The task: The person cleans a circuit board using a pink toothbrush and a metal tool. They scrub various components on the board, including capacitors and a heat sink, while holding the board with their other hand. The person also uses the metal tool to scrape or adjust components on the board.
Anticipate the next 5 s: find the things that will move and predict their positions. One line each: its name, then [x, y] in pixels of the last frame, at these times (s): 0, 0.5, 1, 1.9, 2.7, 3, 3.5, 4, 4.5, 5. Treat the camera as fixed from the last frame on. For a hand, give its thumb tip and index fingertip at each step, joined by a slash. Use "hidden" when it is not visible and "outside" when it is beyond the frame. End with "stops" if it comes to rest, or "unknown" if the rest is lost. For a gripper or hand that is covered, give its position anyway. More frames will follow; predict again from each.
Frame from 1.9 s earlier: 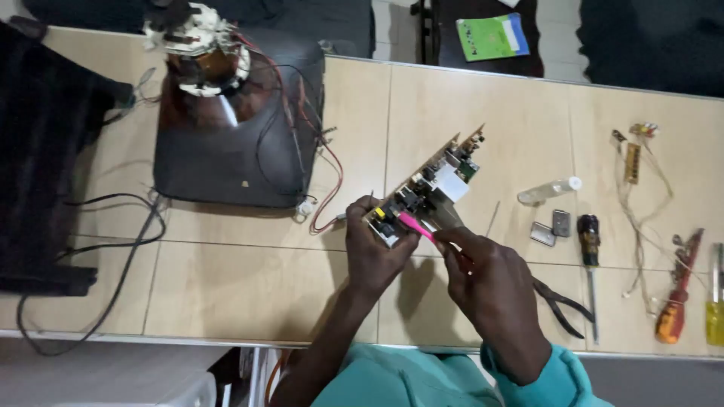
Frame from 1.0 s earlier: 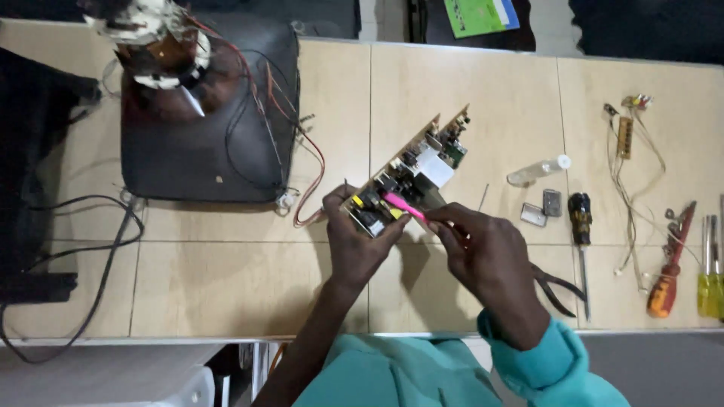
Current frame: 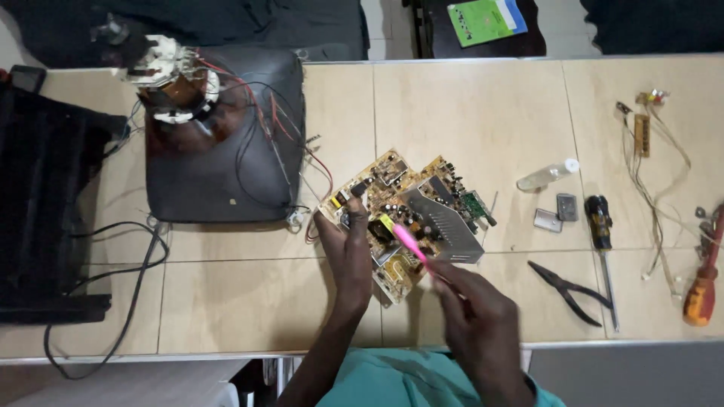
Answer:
brown circuit board: [404, 224] [428, 238] [433, 240] [425, 227] [454, 190] [445, 191] stops
pink toothbrush: [419, 253] [533, 288] [472, 259] [513, 211] [456, 181] [448, 182] [428, 221] [415, 206] [412, 204] [417, 214]
thin metal pick tool: hidden hidden [344, 156] [344, 161] [351, 153] [383, 145] hidden hidden hidden hidden
left hand: [353, 203]/[315, 211] [352, 189]/[353, 201] [374, 180]/[336, 183] [372, 180]/[335, 184] [376, 168]/[365, 170] [393, 176]/[394, 164] [391, 180]/[395, 166] [394, 171]/[392, 172] [390, 173]/[389, 169] [394, 171]/[389, 164]
right hand: [435, 284]/[429, 263] [562, 312]/[569, 292] [483, 292]/[474, 261] [498, 251]/[508, 234] [462, 202]/[474, 222] [447, 205]/[460, 218] [431, 250]/[432, 216] [413, 241]/[420, 204] [422, 267]/[420, 206] [421, 244]/[422, 216]

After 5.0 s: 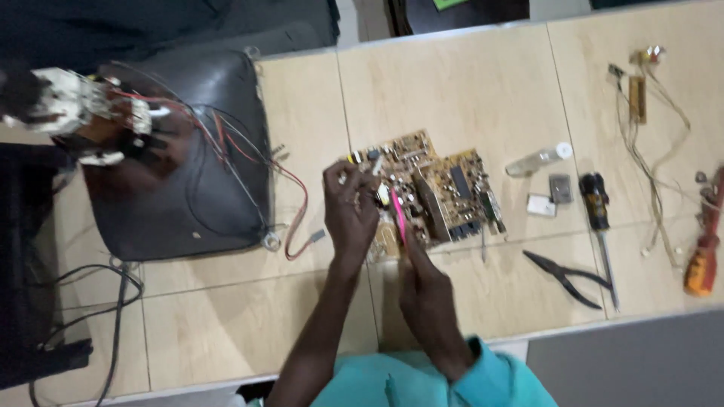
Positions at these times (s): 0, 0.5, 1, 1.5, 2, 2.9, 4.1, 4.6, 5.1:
pink toothbrush: [402, 225] [395, 206] [396, 216] [389, 223] [395, 247] [454, 184] [402, 206] [408, 209] [569, 228]
left hand: [372, 178]/[366, 170] [371, 177]/[368, 175] [377, 172]/[374, 181] [374, 174]/[371, 184] [371, 182]/[373, 188] [359, 157]/[350, 155] [363, 157]/[355, 153] [362, 162]/[355, 153] [362, 166]/[354, 152]
right hand: [407, 259]/[407, 224] [402, 261]/[402, 212] [404, 275]/[406, 223] [389, 274]/[394, 232] [407, 301]/[400, 252] [483, 220]/[466, 191] [429, 264]/[409, 205] [434, 265]/[410, 209] [576, 264]/[569, 263]

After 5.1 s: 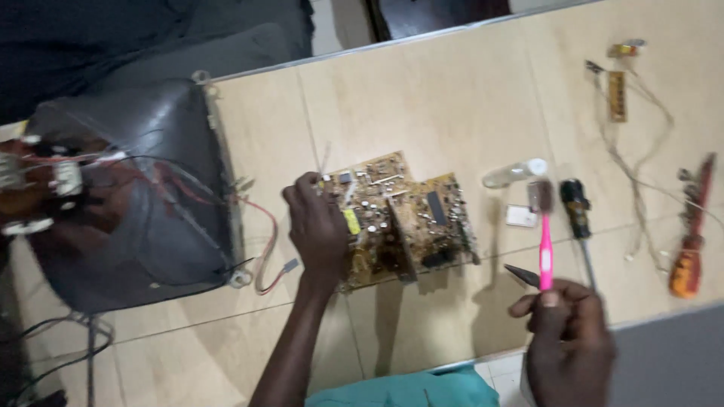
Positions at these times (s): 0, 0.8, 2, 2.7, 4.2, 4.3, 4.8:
brown circuit board: [398, 220] [411, 262] [380, 215] [389, 221] stops
pink toothbrush: [545, 249] [502, 242] stops
thin metal pick tool: [325, 159] hidden [398, 188] [400, 187] [404, 192] stops
left hand: [328, 194]/[318, 179] [429, 355]/[441, 354] [340, 206]/[355, 201] [352, 209]/[356, 206] stops
right hand: [552, 293]/[545, 291] [450, 356]/[438, 362] [382, 191]/[381, 191] [384, 194]/[385, 196] stops

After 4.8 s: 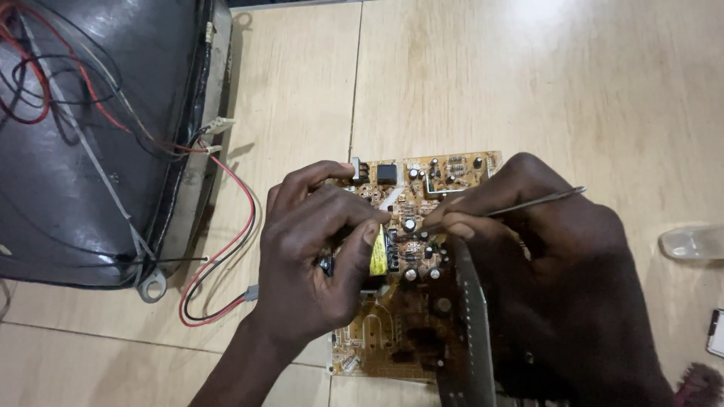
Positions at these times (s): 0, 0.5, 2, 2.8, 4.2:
right hand: [456, 215]/[448, 224] [448, 221]/[453, 233] [474, 232]/[451, 233] [469, 220]/[458, 233] [472, 203]/[454, 218]

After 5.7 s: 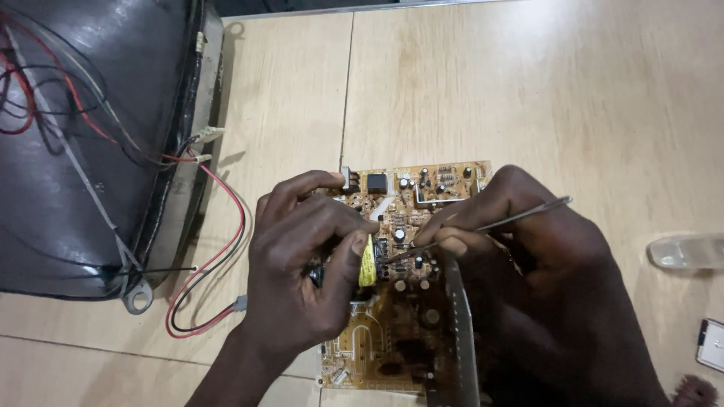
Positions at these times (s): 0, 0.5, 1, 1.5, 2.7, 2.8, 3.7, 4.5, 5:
brown circuit board: [437, 280] [428, 283] [421, 290] [422, 297] [423, 294] [424, 292] [416, 284] [422, 312] [401, 311]
thin metal pick tool: [480, 230] [480, 233] [485, 230] [475, 234] [477, 225] [473, 227] [458, 229] [467, 239] [483, 248]
left hand: [359, 234]/[372, 238] [348, 236]/[369, 242] [348, 241]/[363, 248] [353, 242]/[362, 245] [351, 240]/[365, 242] [353, 238]/[362, 243] [343, 233]/[358, 246] [364, 237]/[382, 235] [348, 243]/[375, 240]
right hand: [449, 233]/[455, 255] [449, 237]/[453, 257] [450, 236]/[450, 245] [433, 242]/[429, 240] [436, 247]/[440, 249] [434, 249]/[429, 250] [438, 257]/[418, 262] [434, 253]/[440, 250] [443, 250]/[436, 269]

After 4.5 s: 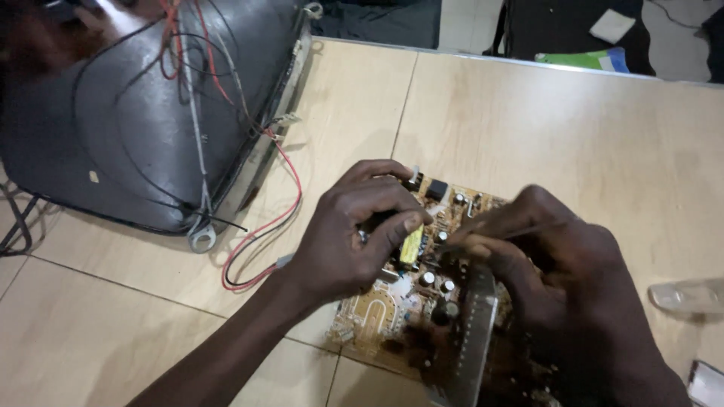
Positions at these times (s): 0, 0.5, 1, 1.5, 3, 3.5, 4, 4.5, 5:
brown circuit board: [458, 289] [441, 284] [434, 279] [429, 279] [404, 269] [423, 284] [433, 286] [443, 285] [441, 285]
thin metal pick tool: [503, 236] [516, 246] [513, 252] [515, 251] [502, 238] [498, 217] [509, 211] [499, 217] [513, 216]
left hand: [422, 214]/[429, 223] [409, 216]/[422, 227] [407, 213]/[412, 229] [403, 214]/[409, 225] [389, 204]/[395, 224] [410, 217]/[404, 221] [415, 218]/[412, 220] [414, 215]/[415, 225] [411, 217]/[414, 228]
right hand: [472, 245]/[477, 244] [480, 244]/[469, 262] [479, 248]/[470, 264] [480, 241]/[464, 265] [461, 245]/[478, 250] [451, 242]/[456, 233] [458, 234]/[465, 234] [455, 238]/[451, 255] [463, 239]/[472, 243]

